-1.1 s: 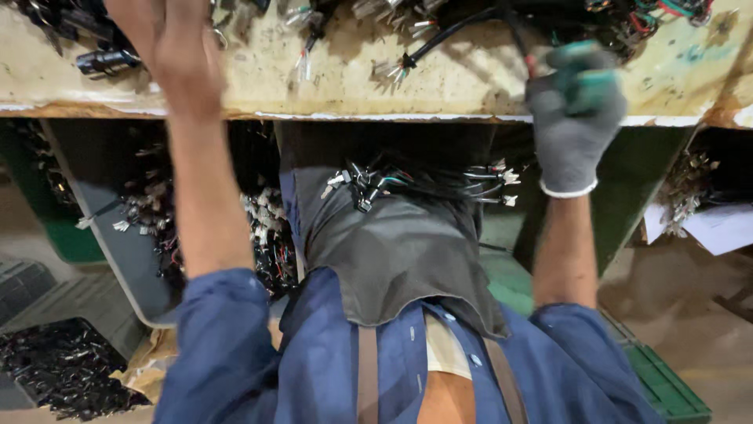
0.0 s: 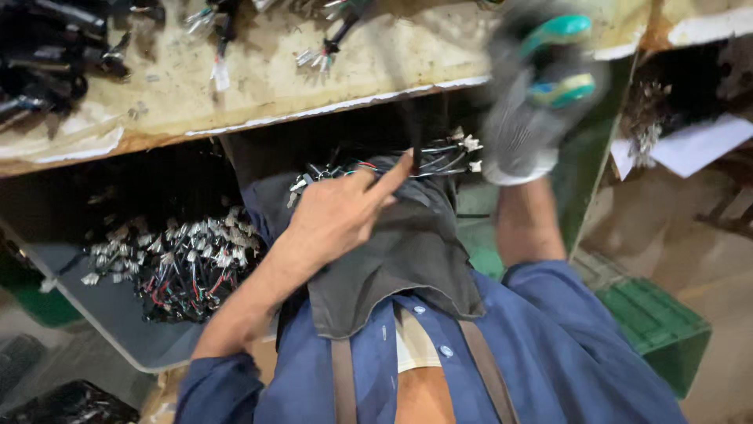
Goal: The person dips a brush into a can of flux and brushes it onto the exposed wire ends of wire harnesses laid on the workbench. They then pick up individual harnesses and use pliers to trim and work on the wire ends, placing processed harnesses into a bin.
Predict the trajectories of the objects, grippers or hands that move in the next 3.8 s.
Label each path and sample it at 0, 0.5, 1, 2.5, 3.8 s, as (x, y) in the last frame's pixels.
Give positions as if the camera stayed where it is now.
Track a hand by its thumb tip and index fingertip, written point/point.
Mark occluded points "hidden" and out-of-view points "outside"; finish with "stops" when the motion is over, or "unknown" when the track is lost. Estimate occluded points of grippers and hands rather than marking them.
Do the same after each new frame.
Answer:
black wire harness: (398, 88) outside outside hidden outside
black plastic connector housing: hidden hidden (142, 4) outside hidden
right hand: (564, 31)/(563, 13) (453, 55)/(460, 20) (488, 48)/(512, 37) (520, 8)/outside (452, 93)/(464, 79)

